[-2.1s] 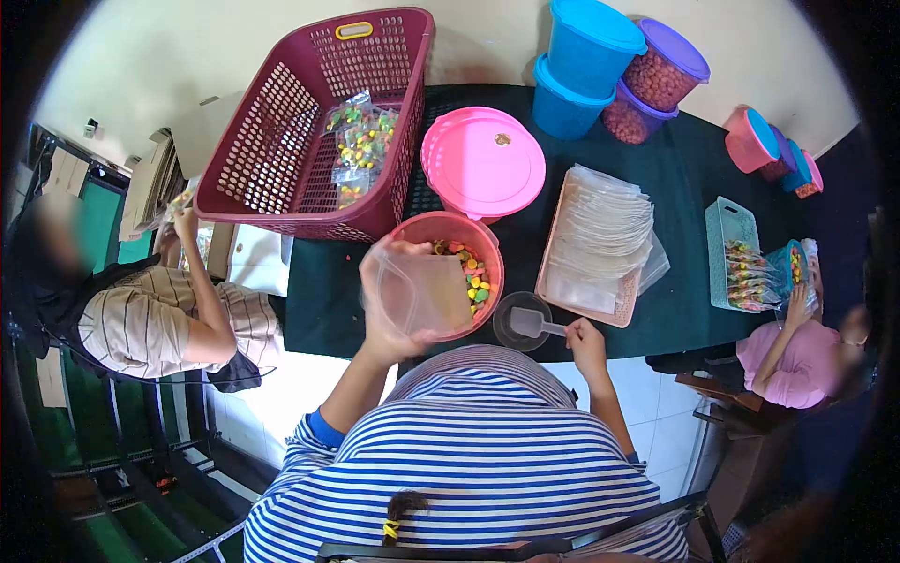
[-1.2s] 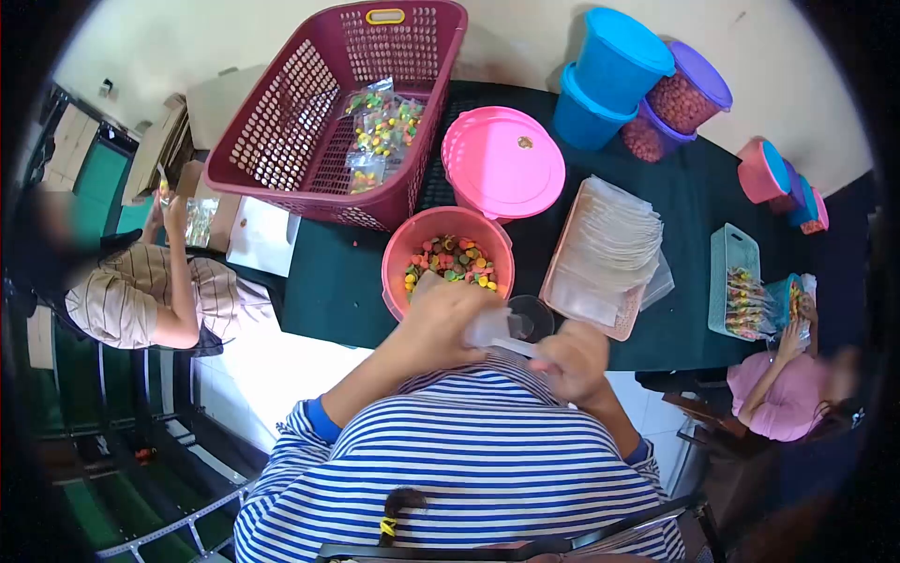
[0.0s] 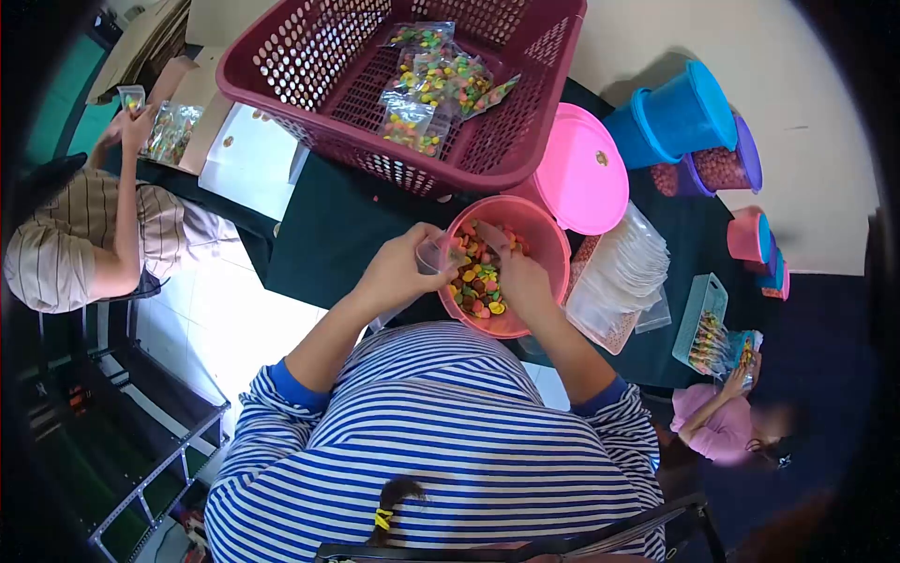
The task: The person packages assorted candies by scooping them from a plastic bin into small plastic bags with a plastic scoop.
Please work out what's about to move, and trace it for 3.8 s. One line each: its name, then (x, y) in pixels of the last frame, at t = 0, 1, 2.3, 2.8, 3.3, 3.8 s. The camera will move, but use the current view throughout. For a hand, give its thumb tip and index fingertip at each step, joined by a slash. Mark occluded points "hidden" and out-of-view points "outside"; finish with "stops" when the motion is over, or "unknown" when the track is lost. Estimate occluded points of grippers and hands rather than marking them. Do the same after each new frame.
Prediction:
translucent white plastic scoop: (495, 239) (506, 275) (541, 287) (545, 290) (526, 290) (533, 280)
clear plastic zip bag: (429, 263) (391, 239) (454, 259) (459, 262) (473, 281) (426, 231)
left hand: (453, 280)/(438, 240) (424, 266)/(410, 204) (480, 307)/(506, 237) (493, 311)/(515, 244) (511, 327)/(536, 265) (457, 252)/(446, 201)
right hand: (505, 265)/(509, 252) (532, 279)/(526, 293) (570, 283)/(580, 290) (572, 286)/(583, 293) (544, 292)/(557, 284) (537, 287)/(551, 286)

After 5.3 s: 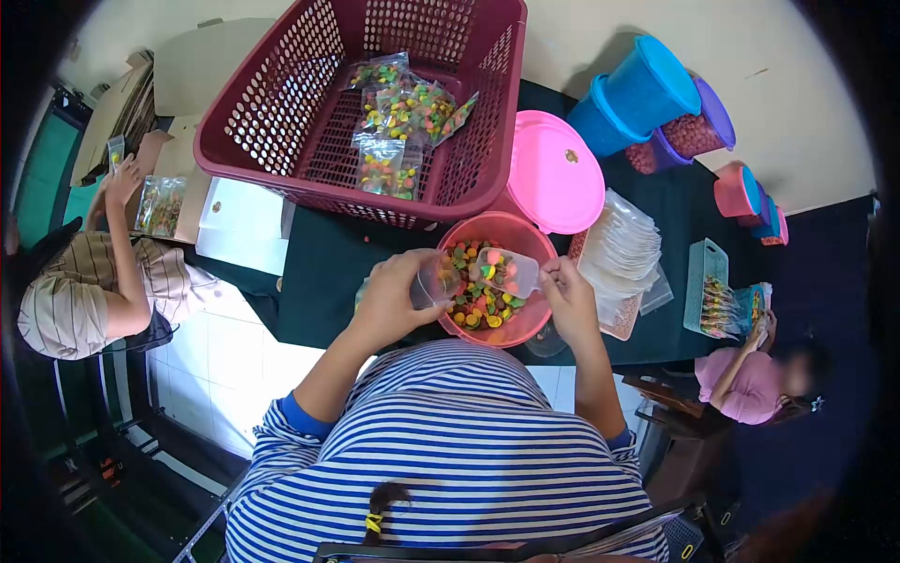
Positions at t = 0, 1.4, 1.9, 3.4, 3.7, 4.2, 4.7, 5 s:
translucent white plastic scoop: (517, 274) (525, 286) (481, 283) (498, 281) (514, 281) (527, 280) (593, 325) (563, 341)
clear plastic zip bag: (425, 284) (404, 327) (396, 304) (434, 292) (442, 291) (451, 292) (423, 287) (443, 380)
left hand: (446, 306)/(438, 255) (429, 277)/(474, 264) (428, 287)/(415, 261) (455, 313)/(453, 258) (461, 313)/(460, 256) (471, 311)/(467, 254) (389, 275)/(413, 217) (432, 430)/(448, 331)
right hand: (541, 275)/(542, 273) (592, 267)/(608, 260) (496, 269)/(499, 263) (522, 261)/(539, 256) (531, 263)/(549, 256) (538, 265)/(555, 261) (607, 333)/(617, 332) (572, 350)/(579, 343)

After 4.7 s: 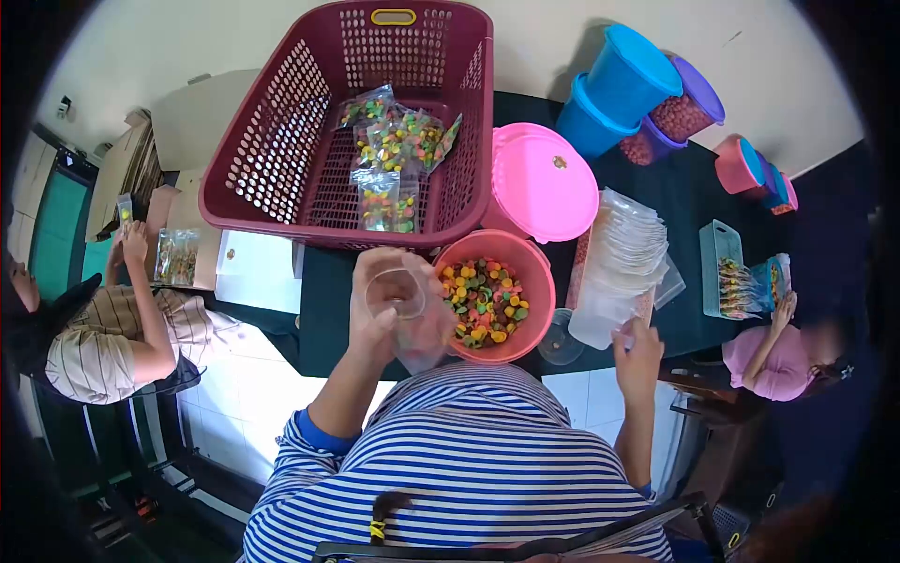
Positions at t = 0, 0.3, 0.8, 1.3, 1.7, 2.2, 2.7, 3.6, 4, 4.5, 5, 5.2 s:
translucent white plastic scoop: (598, 328) (574, 347) (569, 339) (579, 351) stops
clear plastic zip bag: (411, 312) (425, 395) (343, 464) (369, 340) (369, 318) (379, 315) (372, 308) (467, 348) (471, 342) (473, 353) (474, 360) (481, 359)
round pink lid with a sticker: (544, 182) (544, 182) (544, 182) (546, 184) (524, 283) (497, 287) stops
left hand: (375, 305)/(397, 248) (423, 443)/(421, 350) (303, 528)/(334, 492) (371, 380)/(362, 274) (392, 331)/(374, 256) (403, 333)/(383, 258) (394, 323)/(375, 254) (473, 387)/(470, 320) (455, 349)/(451, 323) (453, 357)/(450, 348) (467, 361)/(465, 353) (467, 359)/(461, 349)
right hand: (615, 333)/(625, 331) (586, 354)/(593, 347) (582, 343)/(590, 336) (542, 247)/(550, 231) (497, 347)/(502, 329) (481, 352)/(476, 332) (480, 332)/(474, 286) (484, 352)/(479, 317) (496, 340)/(507, 317) (499, 348)/(510, 340) (496, 356)/(509, 353) (495, 350)/(504, 350)

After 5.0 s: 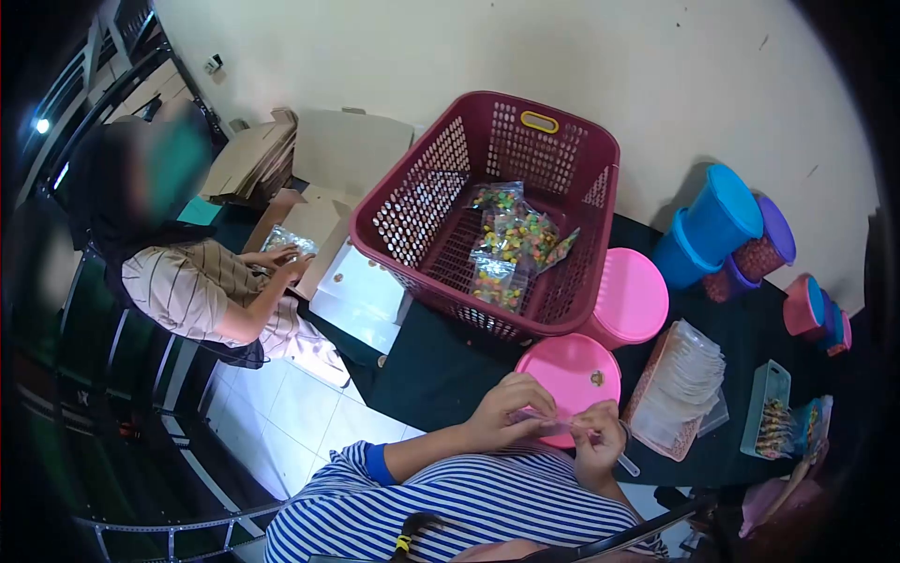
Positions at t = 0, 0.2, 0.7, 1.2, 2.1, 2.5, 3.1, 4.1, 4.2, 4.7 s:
clear plastic zip bag: (550, 425) (555, 427) (538, 422) (543, 424) (533, 416) (528, 413) (559, 388) (530, 407) (531, 405) (496, 359)
left hand: (545, 423)/(546, 416) (545, 422)/(545, 413) (547, 407)/(547, 398) (550, 414)/(555, 404) (542, 398)/(536, 395) (535, 383)/(529, 385) (567, 423)/(580, 386) (550, 399)/(542, 394) (549, 400)/(540, 395) (474, 314)/(478, 325)
right hand: (566, 427)/(577, 427) (568, 422)/(575, 423) (555, 413)/(565, 404) (560, 412)/(568, 404) (564, 407)/(570, 402) (571, 403)/(577, 401) (565, 417)/(582, 401) (578, 421)/(585, 416) (578, 423)/(586, 420) (586, 404)/(607, 366)

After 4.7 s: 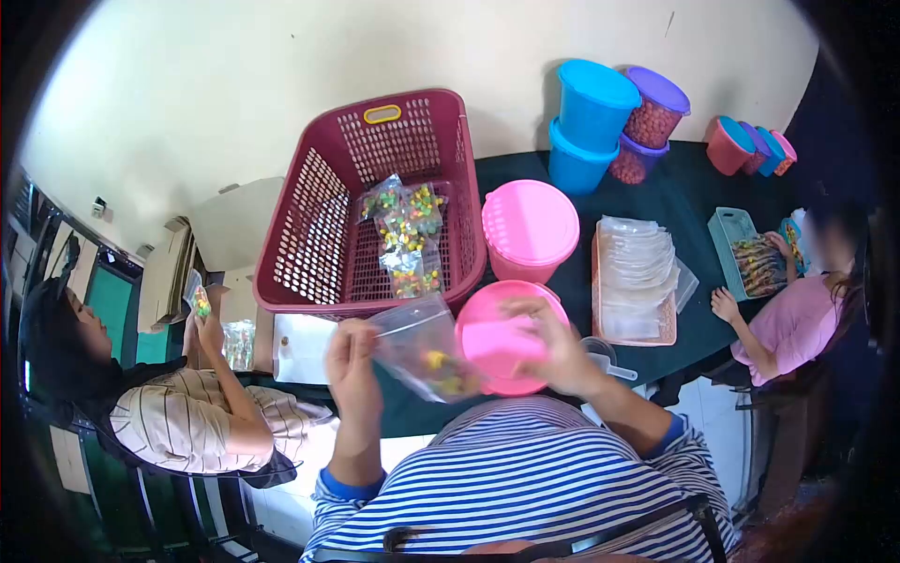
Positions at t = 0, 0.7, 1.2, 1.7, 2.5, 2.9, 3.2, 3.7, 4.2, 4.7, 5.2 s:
clear plastic zip bag: (425, 349) (426, 237) (409, 217) (405, 214) (433, 214) (433, 214) (433, 214) hidden hidden hidden hidden
clear plastic zip bag: hidden hidden hidden hidden hidden hidden hidden hidden hidden (650, 323) (667, 352)
left hand: (361, 328)/(373, 335) (414, 269)/(412, 243) (390, 223)/(386, 213) (383, 221)/(369, 215) (571, 471)/(575, 498) (590, 365)/(604, 326) (584, 368)/(589, 334) (661, 345)/(658, 317) (659, 351)/(646, 324) (682, 339)/(629, 299) (682, 370)/(676, 315)
right hand: (504, 356)/(509, 312) (430, 279)/(435, 227) (408, 228)/(412, 209) (429, 212)/(439, 189) (630, 390)/(633, 384) (650, 357)/(647, 352) (644, 332)/(635, 324) (657, 291)/(651, 279) (659, 275)/(661, 273) (671, 357)/(665, 343) (675, 352)/(672, 351)

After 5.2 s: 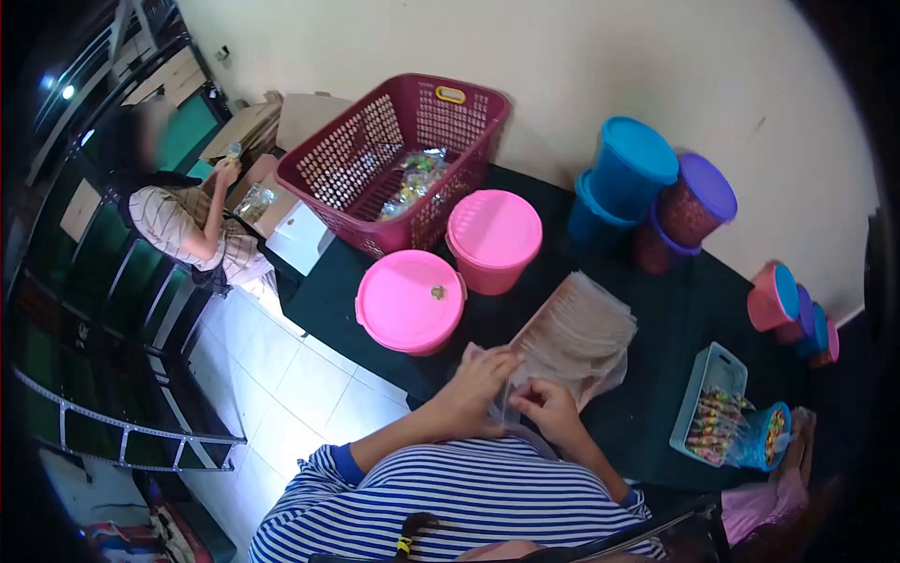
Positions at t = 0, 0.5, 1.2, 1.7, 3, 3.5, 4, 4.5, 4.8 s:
translucent white plastic scoop: (482, 394) (482, 394) (482, 394) (482, 394) (461, 372) (360, 338) (360, 324) (362, 341) (361, 349)
round pink lid with a sticker: (409, 300) (409, 300) (407, 300) (401, 281) (481, 229) stops
clear plastic zip bag: (499, 394) (471, 393) (310, 293) (302, 276) (333, 293) (312, 305) (313, 309) (311, 330) (308, 336)
left hand: (505, 426)/(522, 360) (478, 409)/(488, 366) (322, 312)/(315, 271) (309, 293)/(307, 254) (339, 319)/(345, 271) (335, 347)/(347, 306) (328, 333)/(342, 301) (324, 345)/(345, 325) (323, 352)/(345, 336)
right hand: (511, 404)/(512, 401) (487, 386)/(493, 394) (407, 357)/(409, 344) (389, 330)/(394, 323) (472, 387)/(474, 393) (350, 322)/(356, 320) (351, 323)/(356, 318) (350, 340)/(354, 332) (345, 344)/(347, 337)

